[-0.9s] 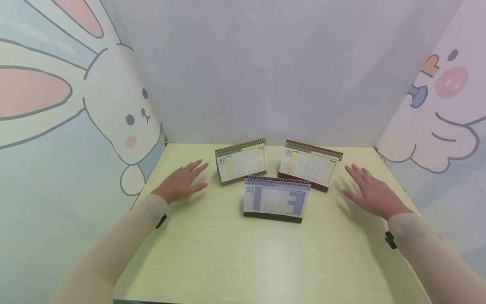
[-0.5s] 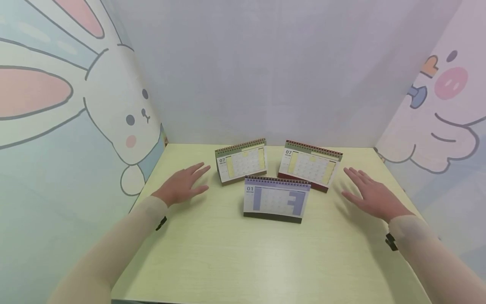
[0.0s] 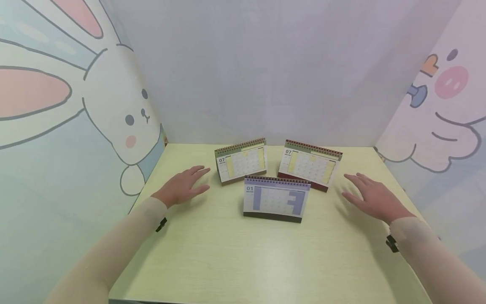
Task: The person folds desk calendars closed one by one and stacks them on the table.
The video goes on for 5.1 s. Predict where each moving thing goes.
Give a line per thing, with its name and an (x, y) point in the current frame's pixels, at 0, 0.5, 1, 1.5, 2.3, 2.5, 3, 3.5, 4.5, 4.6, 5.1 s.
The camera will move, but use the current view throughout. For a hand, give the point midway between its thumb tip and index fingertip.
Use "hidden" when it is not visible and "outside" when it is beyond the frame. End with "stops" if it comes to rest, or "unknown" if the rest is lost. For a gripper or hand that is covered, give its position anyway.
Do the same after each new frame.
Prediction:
left hand: (208, 180) (211, 183) (216, 186) (223, 188) (231, 187) (234, 186) (239, 184) (241, 183) (244, 180) (243, 179) (246, 175)
right hand: (348, 187) (344, 192) (335, 195) (327, 192) (320, 192) (318, 191) (312, 185) (315, 181) (310, 182) (310, 181) (310, 177)

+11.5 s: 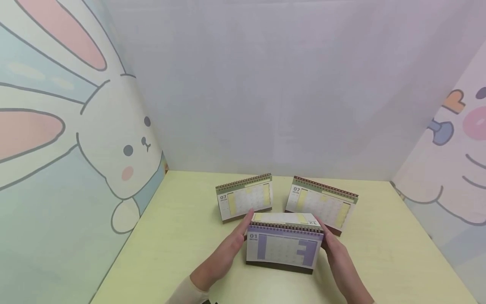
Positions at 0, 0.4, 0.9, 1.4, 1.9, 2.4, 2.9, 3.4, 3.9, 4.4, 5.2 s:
dark brown 2027 desk calendar: (283, 247) (283, 246) (283, 244) (283, 244) (283, 243) (284, 242) (284, 242) (284, 240) stops
right hand: (324, 227) (324, 226) (324, 225) (324, 225) (325, 226) (326, 225) (327, 225) (329, 226) (335, 230) (339, 232) (341, 233)

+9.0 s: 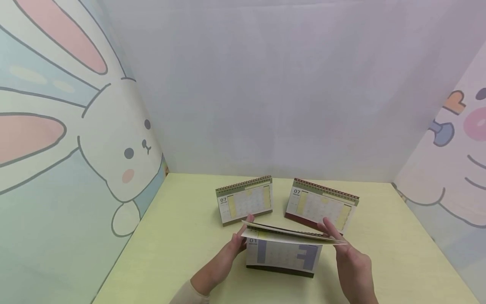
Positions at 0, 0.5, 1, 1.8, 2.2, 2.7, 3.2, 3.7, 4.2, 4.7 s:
left hand: (244, 226) (244, 226) (243, 226) (248, 229) (258, 239) (258, 244) (257, 245) (256, 245) stops
right hand: (335, 240) (335, 240) (337, 245) (335, 247) (333, 238) (307, 246) (303, 254) (301, 259) (302, 261) (305, 255)

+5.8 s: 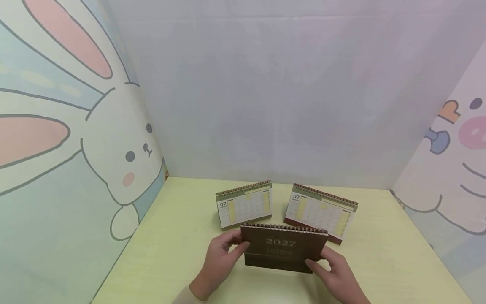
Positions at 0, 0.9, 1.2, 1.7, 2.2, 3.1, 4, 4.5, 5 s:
dark brown 2027 desk calendar: (281, 248) (280, 255) (280, 256) (279, 257) (277, 259) (275, 267) stops
left hand: (250, 244) (247, 236) (247, 235) (248, 237) (249, 241) (251, 253) (249, 257) (249, 258) (256, 252)
right hand: (304, 257) (310, 262) (310, 263) (309, 268) (307, 272) (305, 280) (307, 284) (307, 284) (305, 274)

